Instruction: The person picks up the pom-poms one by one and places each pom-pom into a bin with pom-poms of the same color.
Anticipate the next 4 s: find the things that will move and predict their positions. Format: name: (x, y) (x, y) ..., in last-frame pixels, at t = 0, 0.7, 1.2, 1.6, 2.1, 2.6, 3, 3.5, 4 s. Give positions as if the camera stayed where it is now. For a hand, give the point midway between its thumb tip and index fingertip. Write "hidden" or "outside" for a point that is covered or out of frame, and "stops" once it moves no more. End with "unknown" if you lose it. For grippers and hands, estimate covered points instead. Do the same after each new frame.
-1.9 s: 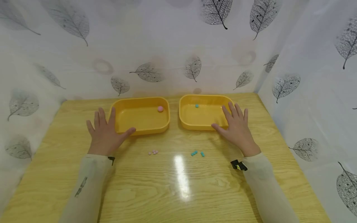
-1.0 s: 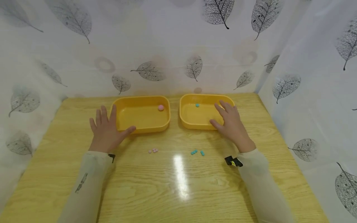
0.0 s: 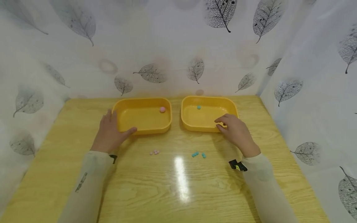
left hand: (125, 119) (125, 119) (124, 120) (119, 120) (124, 114) (167, 132) (176, 128) (178, 127) (179, 126)
right hand: (216, 125) (216, 127) (215, 129) (214, 129) (213, 128) (210, 128) (209, 128) (204, 147) (204, 155)

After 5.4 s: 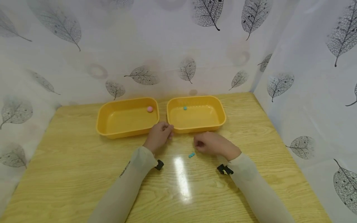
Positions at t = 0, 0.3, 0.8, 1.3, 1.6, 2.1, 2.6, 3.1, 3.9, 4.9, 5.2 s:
small teal pom-pom: hidden hidden hidden hidden hidden hidden (200, 128) (202, 113) hidden hidden hidden
right hand: (197, 147) (196, 147) (196, 147) (196, 148) (203, 140) (198, 140) (200, 129) (202, 115) (190, 101) (189, 113) (189, 115)

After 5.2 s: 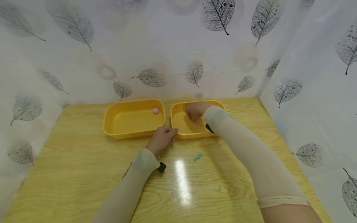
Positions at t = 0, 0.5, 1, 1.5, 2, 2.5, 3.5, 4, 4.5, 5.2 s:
right hand: (195, 117) (197, 119) (206, 130) (205, 138) (203, 147) (202, 154) (200, 155) (200, 154) (200, 149) (203, 129)

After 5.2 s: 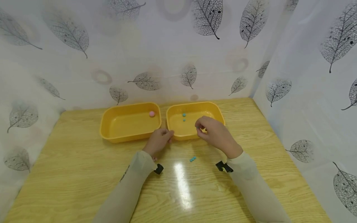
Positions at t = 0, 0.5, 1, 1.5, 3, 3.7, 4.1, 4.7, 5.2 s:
right hand: (197, 129) (197, 129) (197, 130) (197, 130) (196, 125) (197, 118) (194, 109) (188, 108) (187, 113)

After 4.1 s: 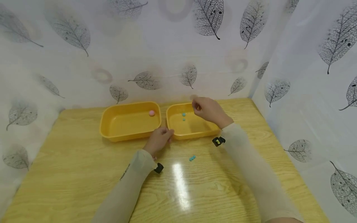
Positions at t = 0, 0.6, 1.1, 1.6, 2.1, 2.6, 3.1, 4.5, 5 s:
right hand: (194, 109) (188, 108) (187, 113) (190, 116) (192, 113) (195, 120) (195, 129) (193, 159) (193, 155)

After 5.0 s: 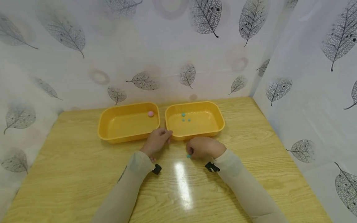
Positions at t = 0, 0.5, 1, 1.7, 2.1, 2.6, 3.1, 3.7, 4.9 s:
right hand: (192, 157) (191, 155) (190, 154) (190, 140) (196, 122) (197, 119) (198, 119) (198, 119) (194, 107)

